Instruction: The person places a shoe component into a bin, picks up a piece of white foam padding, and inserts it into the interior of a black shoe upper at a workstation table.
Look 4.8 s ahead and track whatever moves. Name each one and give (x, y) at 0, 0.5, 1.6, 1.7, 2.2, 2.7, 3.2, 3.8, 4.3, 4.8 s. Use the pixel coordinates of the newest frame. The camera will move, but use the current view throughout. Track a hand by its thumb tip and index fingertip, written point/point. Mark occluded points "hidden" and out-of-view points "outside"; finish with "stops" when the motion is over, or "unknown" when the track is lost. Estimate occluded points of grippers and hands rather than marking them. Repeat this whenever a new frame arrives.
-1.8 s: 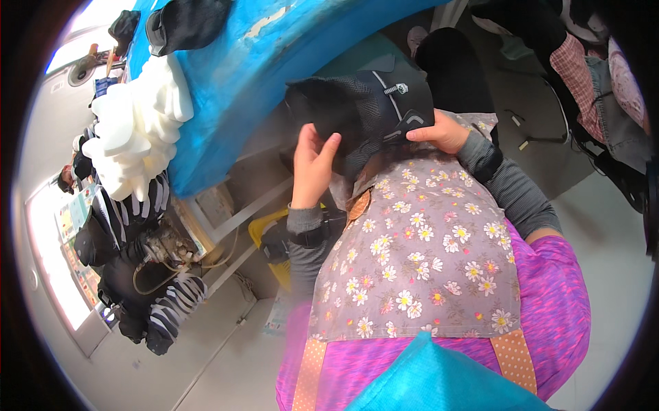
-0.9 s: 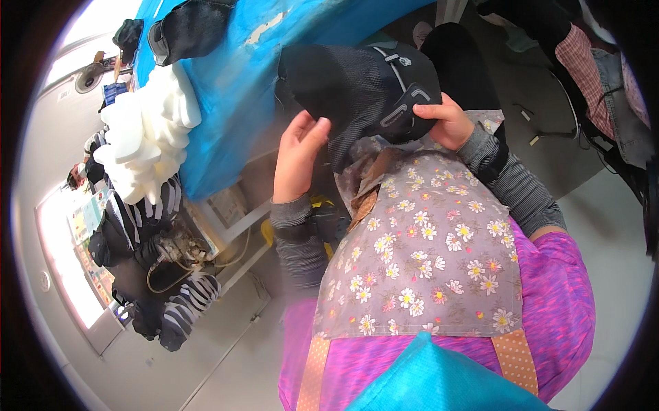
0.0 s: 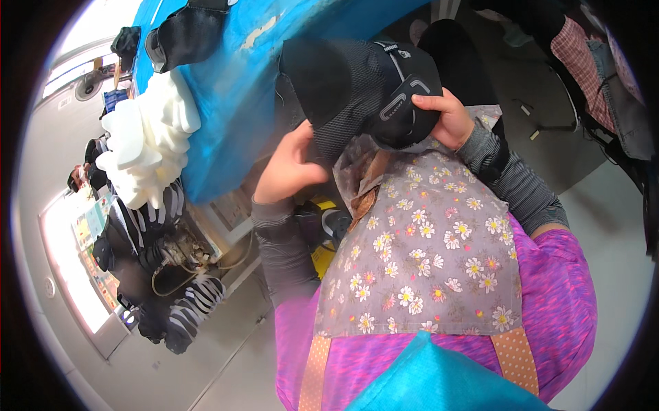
black shoe upper with mesh lining: (362, 92) (362, 98) (386, 95) (388, 92) (384, 107) (381, 103) (386, 107) (381, 103) (389, 107) (385, 107)
left hand: (334, 155)/(336, 111) (301, 113)/(304, 114) (362, 73)/(358, 73) (363, 70)/(358, 73) (359, 70)/(350, 81) (351, 72)/(346, 85) (358, 74)/(357, 86) (355, 73)/(349, 85) (354, 75)/(356, 87) (353, 74)/(350, 87)
right hand: (417, 99)/(400, 88) (414, 107)/(398, 95) (421, 95)/(403, 94) (422, 94)/(400, 96) (424, 89)/(400, 92) (423, 90)/(400, 92) (423, 92)/(402, 97) (426, 88)/(407, 92) (423, 89)/(405, 94) (421, 88)/(402, 93)

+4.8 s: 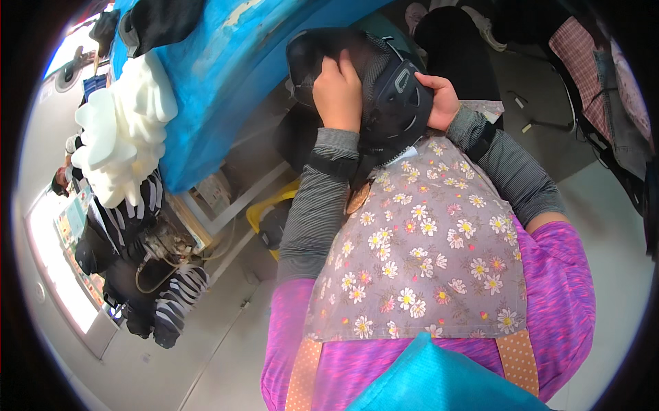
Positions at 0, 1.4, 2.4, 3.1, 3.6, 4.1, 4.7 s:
black shoe upper with mesh lining: (377, 90) (376, 78) (379, 77) (383, 77) (383, 77) (377, 77) (382, 83)
left hand: (345, 54)/(340, 68) (341, 53)/(340, 64) (345, 60)/(341, 62) (354, 54)/(353, 66) (357, 61)/(356, 79) (347, 56)/(344, 70) (351, 57)/(347, 66)
right hand: (416, 72)/(397, 76) (413, 68)/(391, 72) (426, 77)/(405, 75) (426, 77)/(405, 80) (429, 80)/(411, 80) (424, 75)/(405, 77) (420, 74)/(402, 78)

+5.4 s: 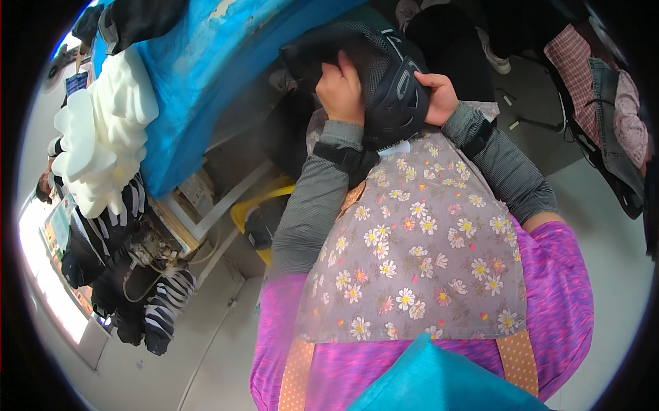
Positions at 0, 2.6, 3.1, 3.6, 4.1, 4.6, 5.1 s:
black shoe upper with mesh lining: (375, 80) (366, 95) (297, 55) (233, 75) (379, 167) (408, 174) (385, 148)
left hand: (344, 53)/(341, 67) (288, 110)/(292, 93) (168, 169)/(152, 142) unknown
right hand: (416, 72)/(396, 74) (456, 35)/(379, 35) (584, 148)/outside (422, 181)/(337, 85) (395, 211)/(334, 141) (386, 186)/(335, 121) (406, 204)/(360, 145)

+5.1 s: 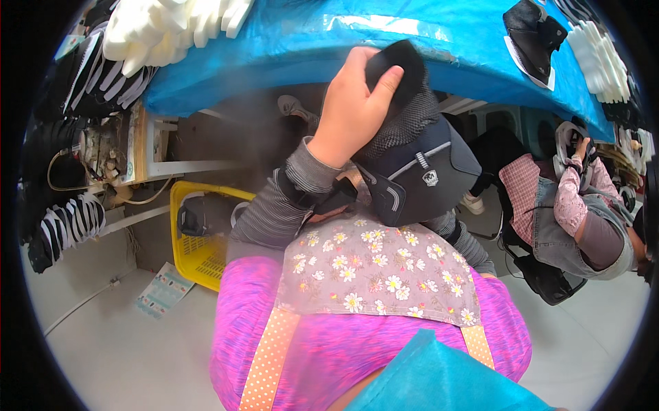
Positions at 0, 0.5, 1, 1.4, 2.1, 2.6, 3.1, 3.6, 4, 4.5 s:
black shoe upper with mesh lining: (414, 152) (409, 156) (407, 161) (403, 168) (410, 168) (413, 162) (410, 160) (412, 157) (424, 158) (424, 173)
left hand: (403, 74)/(381, 59) (389, 86)/(369, 76) (385, 87)/(377, 89) (393, 112)/(409, 86) (383, 110)/(375, 99) (371, 105)/(369, 109) (379, 122)/(370, 120) (371, 93)/(360, 73) (394, 177)/(389, 137) (398, 204)/(382, 169)
right hand: (402, 203)/(387, 151) (407, 172)/(394, 123) (407, 167)/(391, 121) (400, 148)/(386, 107) (407, 174)/(389, 131) (403, 145)/(387, 108) (415, 184)/(397, 143) (417, 181)/(398, 141) (424, 184)/(407, 142) (434, 191)/(419, 147)

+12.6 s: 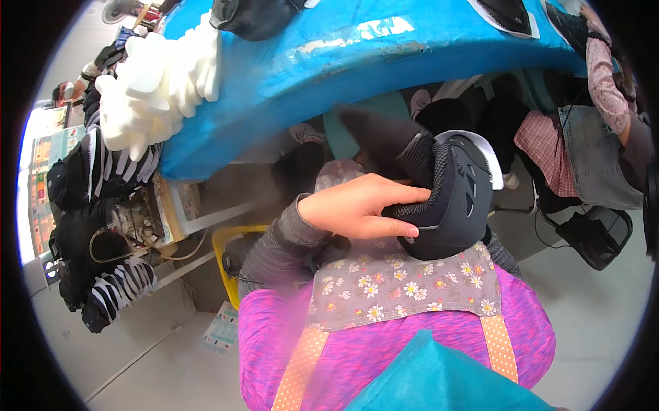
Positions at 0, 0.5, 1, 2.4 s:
black shoe upper with mesh lining: (438, 193) (431, 191) (400, 186) (369, 118)
left hand: (410, 236)/(428, 201) (413, 228)/(424, 197) (372, 227)/(384, 194) (265, 144)/(296, 112)

